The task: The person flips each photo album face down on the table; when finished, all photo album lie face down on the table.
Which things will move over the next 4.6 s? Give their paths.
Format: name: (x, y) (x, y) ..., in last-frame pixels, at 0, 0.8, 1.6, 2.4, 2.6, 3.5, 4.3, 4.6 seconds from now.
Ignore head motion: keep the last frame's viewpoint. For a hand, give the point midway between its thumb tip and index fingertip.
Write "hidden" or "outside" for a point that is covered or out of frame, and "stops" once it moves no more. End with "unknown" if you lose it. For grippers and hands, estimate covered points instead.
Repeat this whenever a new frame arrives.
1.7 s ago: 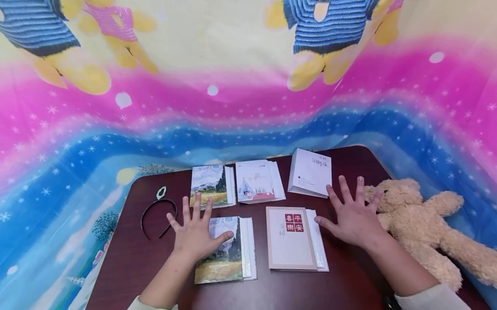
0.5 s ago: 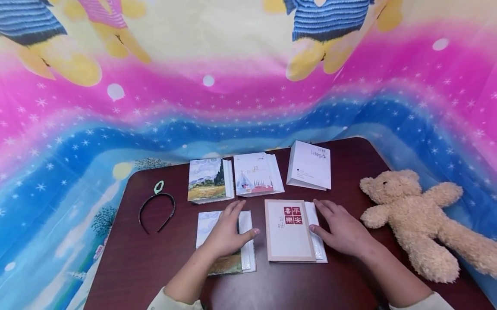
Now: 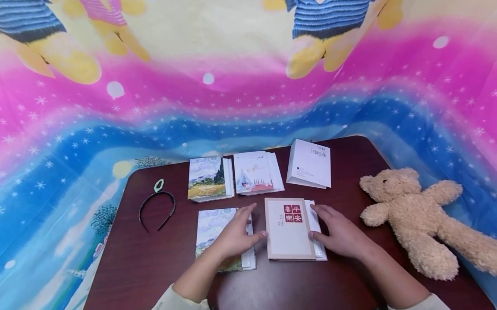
pale pink photo album with red characters: (293, 229) (292, 228) (293, 227) (290, 224) (289, 222) (286, 217) stops
left hand: (264, 219) (275, 226) (280, 228) (277, 221) (275, 218) (274, 212) (280, 210) (279, 209)
right hand: (314, 220) (311, 224) (308, 225) (300, 223) (299, 221) (294, 216) (288, 209) (286, 208)

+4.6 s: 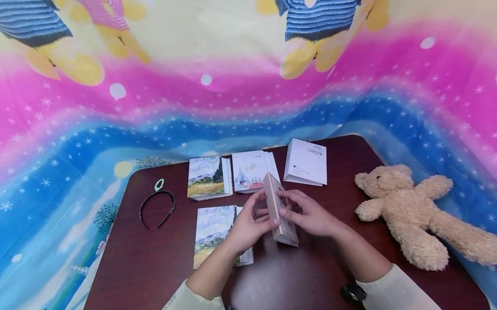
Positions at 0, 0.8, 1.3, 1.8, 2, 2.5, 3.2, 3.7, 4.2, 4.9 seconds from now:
pale pink photo album with red characters: (280, 211) (274, 209) (279, 208) (284, 207) (286, 208) (290, 209) (296, 211) (298, 213) (296, 216) (292, 219)
left hand: (275, 204) (274, 202) (275, 201) (280, 204) (282, 206) (286, 211) (288, 218) (286, 221) (282, 222) (275, 221)
right hand: (282, 203) (277, 199) (284, 200) (292, 198) (295, 198) (303, 198) (312, 200) (319, 202) (320, 208) (317, 215)

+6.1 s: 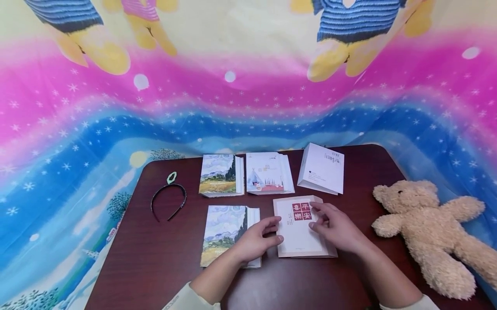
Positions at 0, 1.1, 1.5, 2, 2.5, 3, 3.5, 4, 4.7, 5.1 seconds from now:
left hand: (285, 228) (255, 219) (243, 220) (228, 222) (213, 222) (211, 225) (217, 226) (221, 226) (226, 224) (225, 223)
right hand: (314, 215) (279, 219) (269, 221) (260, 225) (256, 227) (253, 228) (253, 228) (254, 228) (253, 227) (249, 230)

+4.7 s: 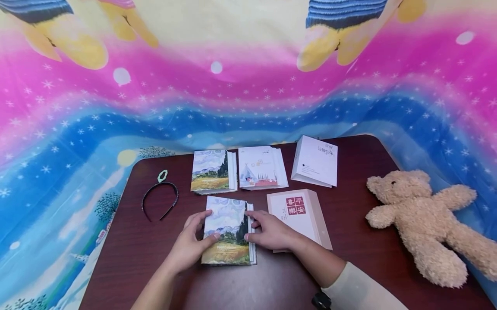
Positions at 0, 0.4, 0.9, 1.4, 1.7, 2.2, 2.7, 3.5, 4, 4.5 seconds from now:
landscape painting photo album: (228, 231) (227, 230) (226, 231) (225, 231) (226, 230) (229, 228) (232, 226) (240, 225) (247, 225) (253, 224)
left hand: (218, 223) (217, 222) (217, 221) (217, 220) (218, 220) (222, 220) (225, 222) (235, 225) (241, 227) (247, 229)
right hand: (247, 225) (243, 227) (238, 230) (233, 231) (230, 230) (231, 223) (236, 218) (245, 215) (254, 215) (265, 216)

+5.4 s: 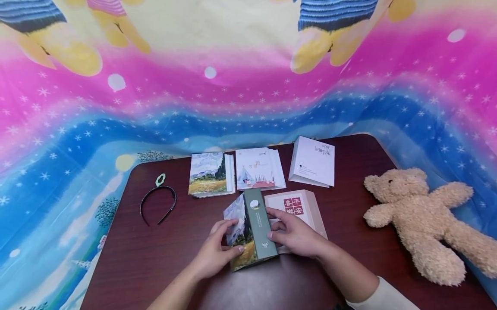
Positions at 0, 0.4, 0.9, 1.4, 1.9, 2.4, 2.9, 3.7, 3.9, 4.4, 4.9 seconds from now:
landscape painting photo album: (250, 231) (244, 232) (235, 235) (230, 235) stops
left hand: (244, 234) (239, 236) (231, 237) (226, 238) (226, 236) (227, 236) (228, 236) (231, 228) (234, 225) (241, 221) (251, 211)
right hand: (268, 222) (265, 224) (258, 227) (254, 230) (253, 230) (255, 234) (258, 231) (262, 228) (264, 228) (282, 220) (300, 207)

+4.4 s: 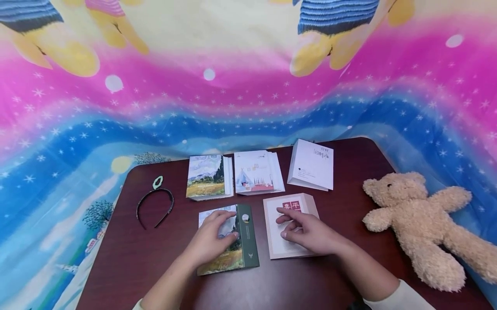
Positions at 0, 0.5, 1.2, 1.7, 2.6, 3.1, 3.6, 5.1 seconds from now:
left hand: (239, 224) (249, 214) (266, 195) (275, 191) (291, 177) (294, 174) (298, 172) (301, 171)
right hand: (281, 224) (299, 210) (314, 195) (320, 184) (325, 177) (329, 174) stops

